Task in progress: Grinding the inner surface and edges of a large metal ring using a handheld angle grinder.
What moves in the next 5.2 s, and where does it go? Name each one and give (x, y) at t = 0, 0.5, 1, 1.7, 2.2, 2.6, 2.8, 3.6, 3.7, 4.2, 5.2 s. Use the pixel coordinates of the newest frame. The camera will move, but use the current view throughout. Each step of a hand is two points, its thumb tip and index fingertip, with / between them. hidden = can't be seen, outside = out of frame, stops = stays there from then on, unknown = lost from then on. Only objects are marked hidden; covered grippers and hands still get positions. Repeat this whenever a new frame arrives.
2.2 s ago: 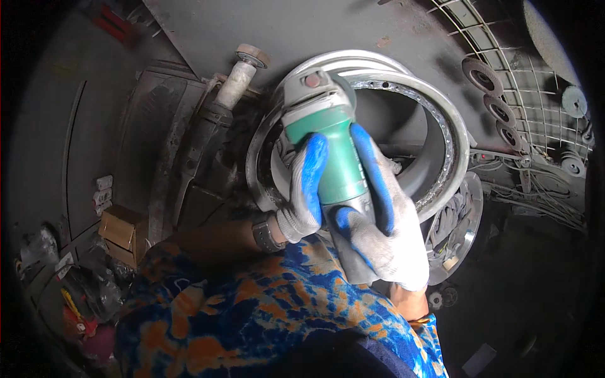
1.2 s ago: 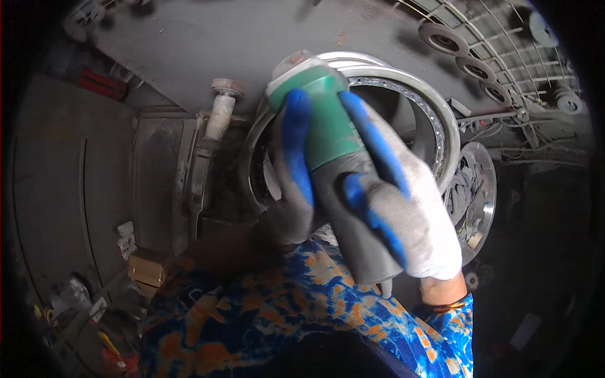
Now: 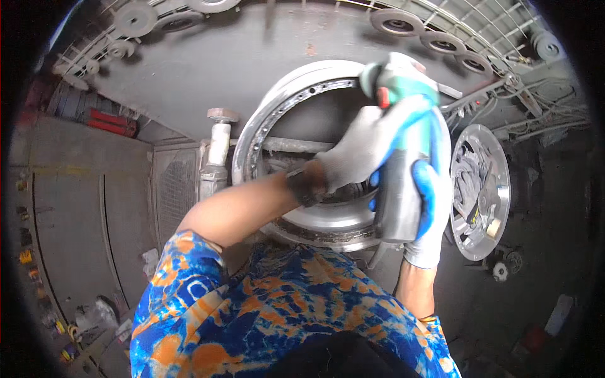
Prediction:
green angle grinder: (406, 144) (288, 176) (432, 161) (343, 157) (375, 151) (431, 186) (421, 179) (371, 151) (396, 150) (427, 166) (425, 153)
left hand: (411, 116)/(421, 118) (275, 167)/(296, 144) (436, 151)/(443, 134) (336, 153)/(346, 133) (368, 140)/(375, 132) (450, 174)/(431, 177) (443, 174)/(422, 177) (370, 152)/(372, 137) (403, 151)/(402, 138) (446, 158)/(444, 160) (435, 140)/(441, 121)
right hand: (416, 164)/(419, 120) (306, 214)/(303, 137) (448, 184)/(436, 154) (349, 193)/(366, 131) (384, 187)/(398, 129) (425, 209)/(410, 192) (410, 199)/(395, 188) (373, 182)/(388, 133) (397, 180)/(403, 148) (434, 182)/(425, 161) (437, 171)/(437, 132)

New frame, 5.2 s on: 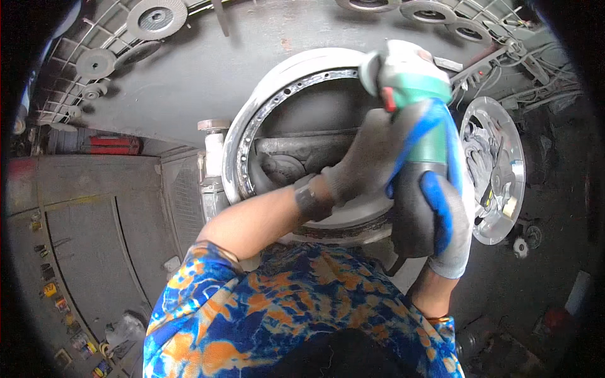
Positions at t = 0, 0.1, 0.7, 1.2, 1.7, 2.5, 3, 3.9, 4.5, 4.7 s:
green angle grinder: (418, 149) (441, 156) (291, 161) (279, 143) (482, 162) (300, 149) (436, 183) (366, 143) (424, 205) (425, 215)
left hand: (428, 133)/(434, 108) (452, 143)/(460, 128) (264, 139)/(269, 89) (311, 124)/(297, 78) (496, 123)/(496, 150) (265, 133)/(284, 110) (458, 171)/(441, 173) (374, 150)/(375, 123) (428, 218)/(426, 198) (382, 222)/(387, 204)
right hand: (430, 175)/(432, 121) (458, 184)/(441, 145) (299, 199)/(305, 107) (300, 182)/(269, 149) (494, 194)/(493, 169) (323, 196)/(330, 115) (436, 209)/(431, 183) (368, 184)/(391, 127) (418, 223)/(415, 198) (417, 230)/(409, 208)

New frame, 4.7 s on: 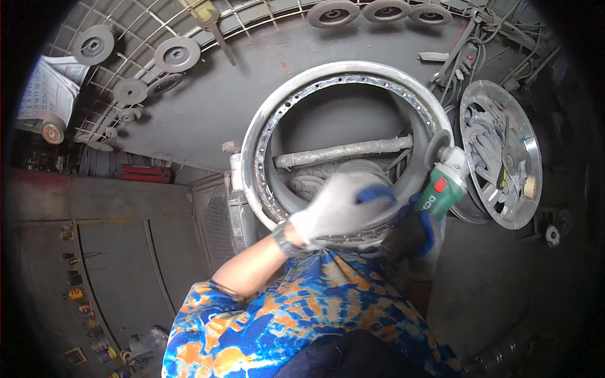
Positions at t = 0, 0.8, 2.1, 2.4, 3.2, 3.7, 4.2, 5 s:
green angle grinder: (432, 198) (441, 254) (301, 181) (296, 175) (322, 155) (374, 128) (364, 132) (409, 136)
left hand: (384, 204)/(387, 187) (275, 115)/(260, 117) (304, 193)/(312, 178) (302, 177)/(310, 159) (324, 154)/(327, 137) (381, 126)/(387, 115) (367, 126)/(375, 113) (422, 125)/(419, 124)
right hand: (426, 213)/(416, 195) (432, 269)/(441, 237) (304, 204)/(307, 144) (307, 192)/(305, 133) (325, 170)/(332, 121) (375, 146)/(387, 111) (365, 148)/(382, 110) (419, 152)/(420, 134)

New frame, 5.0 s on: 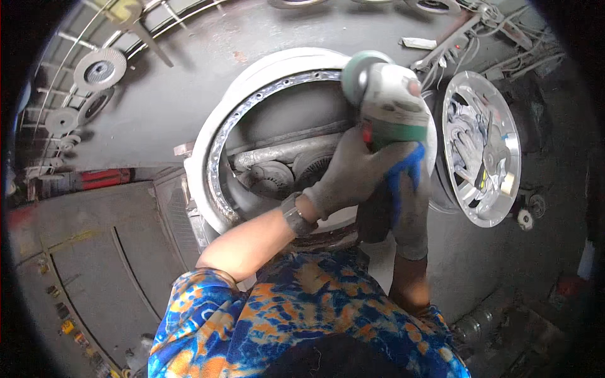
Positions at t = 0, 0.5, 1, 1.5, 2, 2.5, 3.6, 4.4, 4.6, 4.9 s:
green angle grinder: (389, 151) (404, 164) (257, 186) (397, 159) (299, 165) (308, 159) (225, 231) (415, 156) (433, 167) (337, 156)
left hand: (410, 147)/(404, 137) (426, 162)/(407, 160) (269, 179)/(270, 150) (419, 158)/(413, 146) (296, 158)/(310, 145) (308, 153)/(321, 139) (231, 232)/(233, 195) (423, 141)/(436, 118) (447, 149)/(457, 132) (311, 82)/(355, 79)
right hand: (401, 171)/(401, 143) (415, 170)/(414, 145) (269, 207)/(265, 132) (407, 171)/(403, 150) (300, 193)/(314, 133) (309, 188)/(331, 116) (238, 268)/(214, 201) (439, 180)/(432, 129) (459, 185)/(440, 139) (357, 171)/(351, 92)

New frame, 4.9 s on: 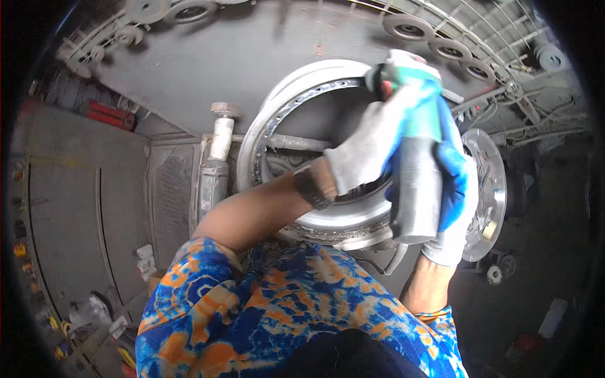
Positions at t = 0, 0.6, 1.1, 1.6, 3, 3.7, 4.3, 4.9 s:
green angle grinder: (416, 140) (261, 169) (462, 136) (469, 170) (456, 183) (325, 158) (443, 178) (322, 159)
left hand: (421, 87)/(437, 98) (223, 148)/(260, 115) (470, 87)/(488, 120) (490, 141)/(481, 165) (481, 161)/(464, 174) (299, 137)/(329, 130) (461, 173)/(443, 172) (311, 148)/(334, 142)
right hand: (445, 142)/(430, 105) (276, 195)/(268, 135) (497, 162)/(479, 125) (496, 189)/(472, 157) (471, 201)/(449, 177) (346, 197)/(348, 130) (452, 202)/(427, 183) (339, 199)/(349, 140)

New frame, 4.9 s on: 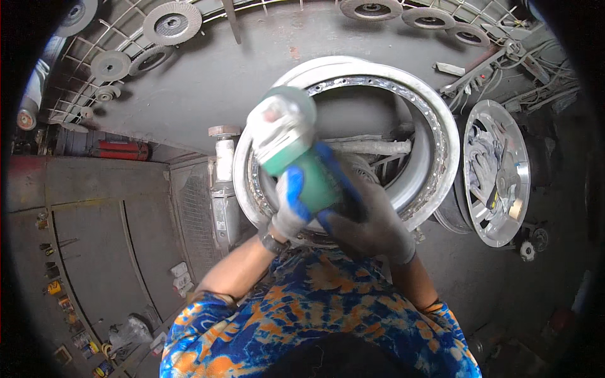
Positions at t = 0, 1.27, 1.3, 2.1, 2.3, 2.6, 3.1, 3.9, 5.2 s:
green angle grinder: (307, 175) (334, 151) (347, 146) (393, 150) (309, 168) (347, 154) (430, 175) (415, 162) (436, 277)
left hand: (294, 165)/(323, 150) (308, 138)/(334, 126) (320, 131)/(340, 121) (394, 140)/(399, 137) (302, 164)/(323, 141) (350, 158)/(350, 133) (441, 175)/(428, 169) (422, 165)/(424, 156) (268, 122)/(253, 122)
right hand: (326, 216)/(329, 150) (360, 199)/(361, 127) (371, 196)/(373, 126) (392, 184)/(388, 159) (326, 208)/(329, 138) (360, 195)/(376, 127) (404, 197)/(429, 177) (402, 192)/(429, 158) (434, 300)/(432, 261)

